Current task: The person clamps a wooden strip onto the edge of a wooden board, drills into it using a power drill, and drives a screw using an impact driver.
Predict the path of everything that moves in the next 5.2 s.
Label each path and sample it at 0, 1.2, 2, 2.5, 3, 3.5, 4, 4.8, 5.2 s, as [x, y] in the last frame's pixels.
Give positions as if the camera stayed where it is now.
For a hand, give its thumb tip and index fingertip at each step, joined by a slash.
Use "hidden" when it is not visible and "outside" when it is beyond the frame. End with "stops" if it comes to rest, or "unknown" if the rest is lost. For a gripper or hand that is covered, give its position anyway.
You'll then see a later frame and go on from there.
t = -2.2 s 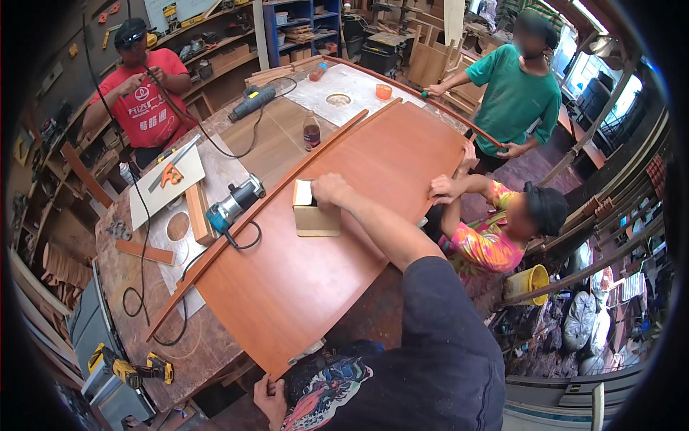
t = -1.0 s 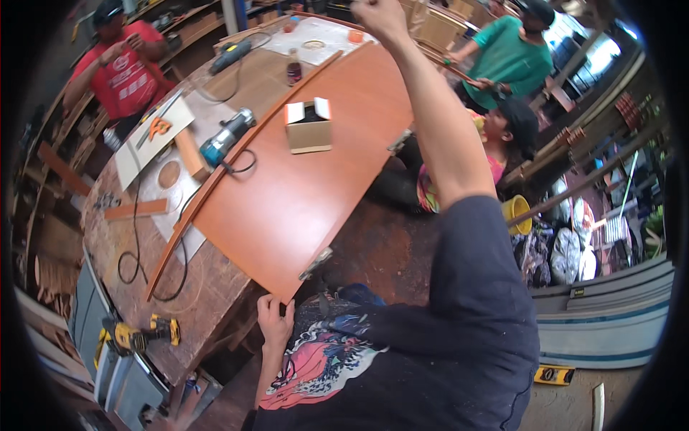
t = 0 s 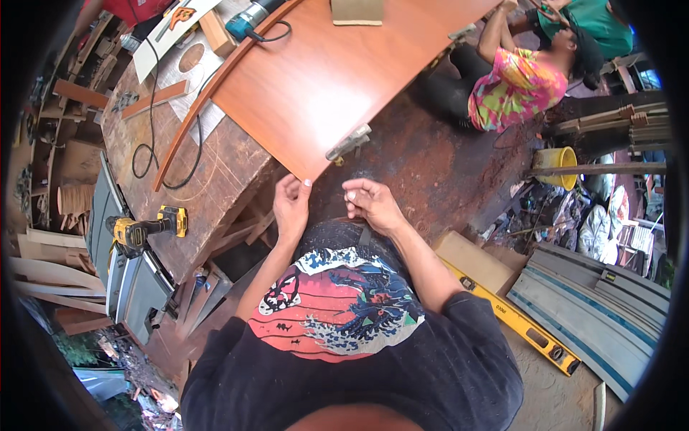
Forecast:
left hand: [307, 180]/[298, 176] [300, 181]/[291, 168] [300, 182]/[293, 166] [308, 175]/[295, 163] [306, 173]/[297, 161] [329, 211]/[324, 200] [292, 187]/[302, 183] [258, 165]/[266, 161] [273, 135]/[281, 125]
right hand: [351, 192]/[345, 188] [312, 169]/[318, 158] [315, 167]/[325, 150] [310, 170]/[323, 151] [317, 166]/[326, 152] [331, 206]/[336, 183] [361, 184]/[366, 166] [544, 12]/[547, 11] outside

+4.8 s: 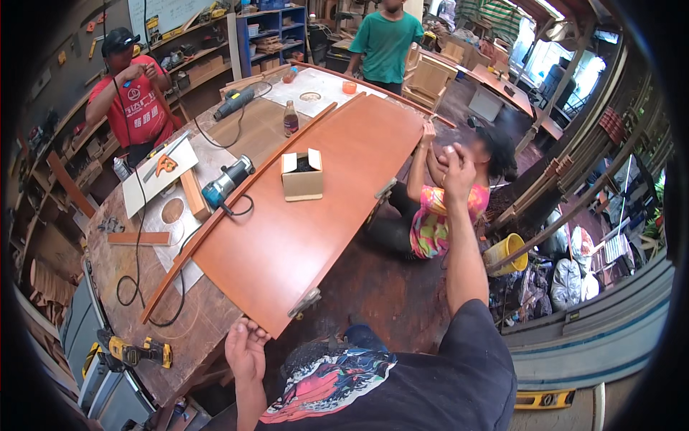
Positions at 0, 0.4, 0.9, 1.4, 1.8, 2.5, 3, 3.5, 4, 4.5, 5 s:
grey and yellow impact driver: hidden [445, 38] [445, 38] [431, 67] [371, 229] [322, 371] [287, 341] [280, 334] [270, 330] [263, 330] [245, 322]
black screw: hidden hidden hidden hidden hidden hidden hidden [276, 349] [271, 341] [270, 333] [268, 325]
left hand: [239, 323]/[245, 320] [249, 302]/[255, 295] [241, 311]/[244, 301] [238, 317]/[241, 309] [236, 328]/[243, 322] [238, 372]/[242, 364] [246, 369]/[248, 361] [272, 352]/[272, 345] [268, 344]/[268, 336] [272, 339]/[265, 331] [274, 327]/[267, 319]
right hand: [447, 151]/[451, 145] [457, 94]/[453, 96] [427, 75]/[423, 75] [427, 82]/[418, 83] [400, 216]/[408, 200] [308, 376]/[302, 366] [279, 361]/[271, 350] [283, 354]/[276, 336] [280, 350]/[272, 333] [277, 348]/[267, 331] [270, 343]/[261, 325]

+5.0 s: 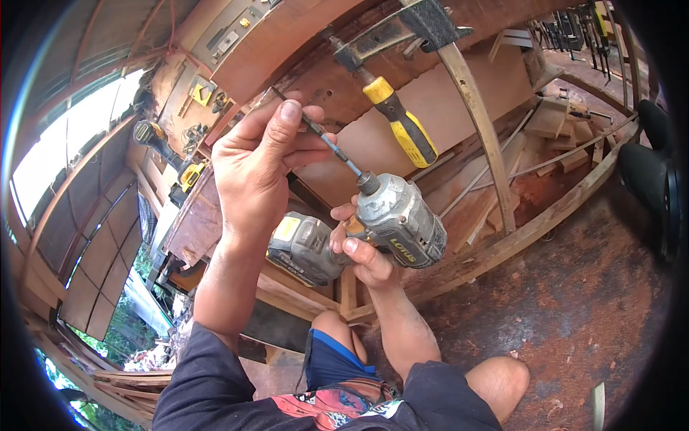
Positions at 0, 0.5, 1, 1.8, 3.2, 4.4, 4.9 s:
grey and yellow impact driver: [375, 230] [369, 226] [374, 223] [371, 225] [369, 219] [368, 207] [361, 203]
left hand: [288, 105]/[302, 99] [280, 97]/[295, 92] [285, 92]/[300, 88] [279, 90]/[298, 91] [263, 102]/[227, 46] [262, 101]/[225, 54] [260, 102]/[222, 55]
right hand: [348, 242]/[353, 192] [341, 239]/[345, 189] [346, 236]/[349, 192] [346, 233]/[338, 213] [343, 232]/[346, 178] [339, 222]/[340, 170] [331, 210]/[330, 181]

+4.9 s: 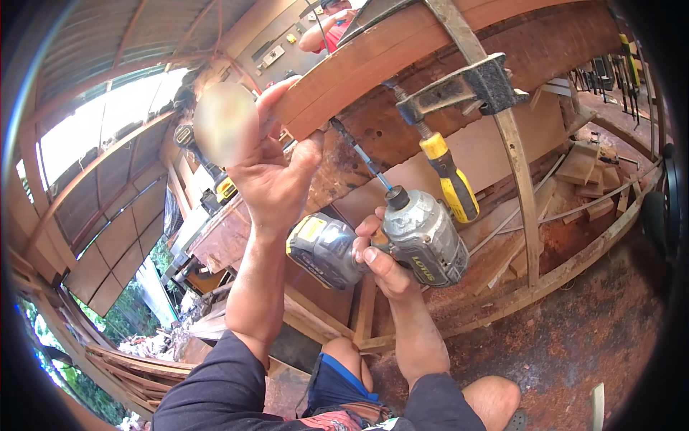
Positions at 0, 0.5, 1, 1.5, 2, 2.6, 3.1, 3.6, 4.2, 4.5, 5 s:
grey and yellow impact driver: [398, 245] [401, 241] [401, 243] [397, 243] [396, 245] [399, 266] [411, 278] [417, 285] [424, 285] [427, 284] [421, 301]
left hand: [315, 136]/[280, 81] [312, 136]/[279, 83] [295, 107]/[286, 81] [291, 109]/[278, 82] [294, 115]/[278, 80] [326, 122]/[283, 76] [327, 116]/[284, 82] [337, 119]/[291, 75] [333, 127]/[281, 74] [326, 121]/[276, 75] [284, 150]/[282, 117]
right hand: [368, 248]/[371, 219] [369, 246]/[376, 210] [365, 251]/[373, 209] [360, 252]/[371, 207] [359, 253]/[371, 208] [380, 272]/[381, 225] [394, 285]/[392, 241] [403, 297]/[404, 250] [406, 298]/[407, 249] [409, 297]/[410, 248] [394, 317]/[397, 274]

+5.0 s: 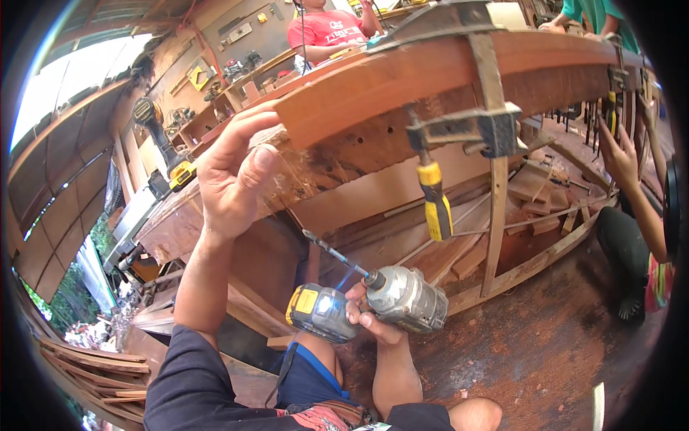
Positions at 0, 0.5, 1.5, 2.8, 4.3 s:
grey and yellow impact driver: [385, 304] [413, 320] [471, 402] [565, 280] [571, 282]
left hand: [276, 149]/[274, 109] [339, 136]/[334, 111] [304, 94]/[329, 110] [489, 63]/[448, 48] [453, 6]/[457, 11]
right hand: [360, 318]/[362, 278] [391, 337]/[404, 295] [460, 415]/[506, 367] [553, 289]/[553, 269] [556, 294]/[564, 261]

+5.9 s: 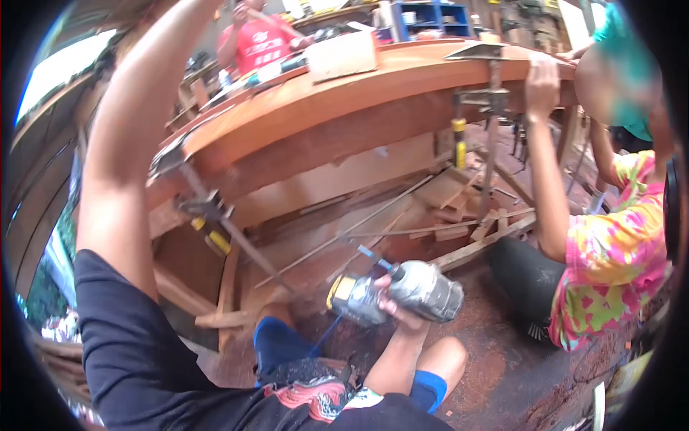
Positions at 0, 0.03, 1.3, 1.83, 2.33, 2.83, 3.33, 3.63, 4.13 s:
grey and yellow impact driver: [403, 294] [401, 294] [356, 271] [333, 266] [327, 259] [325, 259] [316, 261] [315, 257] [318, 253]
black screw: hidden hidden [298, 178] [296, 165] [290, 162] [298, 155] [285, 155] [278, 149] [276, 147]
left hand: outside outside [302, 186]/[306, 171] [278, 136]/[259, 109] [283, 140]/[257, 116] [292, 144]/[266, 128] [277, 141]/[264, 111] [271, 140]/[261, 116] [267, 138]/[256, 119]
right hand: [371, 300]/[385, 269] [374, 301]/[387, 269] [352, 276]/[344, 241] [340, 270]/[322, 240] [336, 263]/[317, 234] [331, 260]/[315, 231] [319, 264]/[304, 233] [316, 261]/[299, 230] [315, 263]/[300, 228]

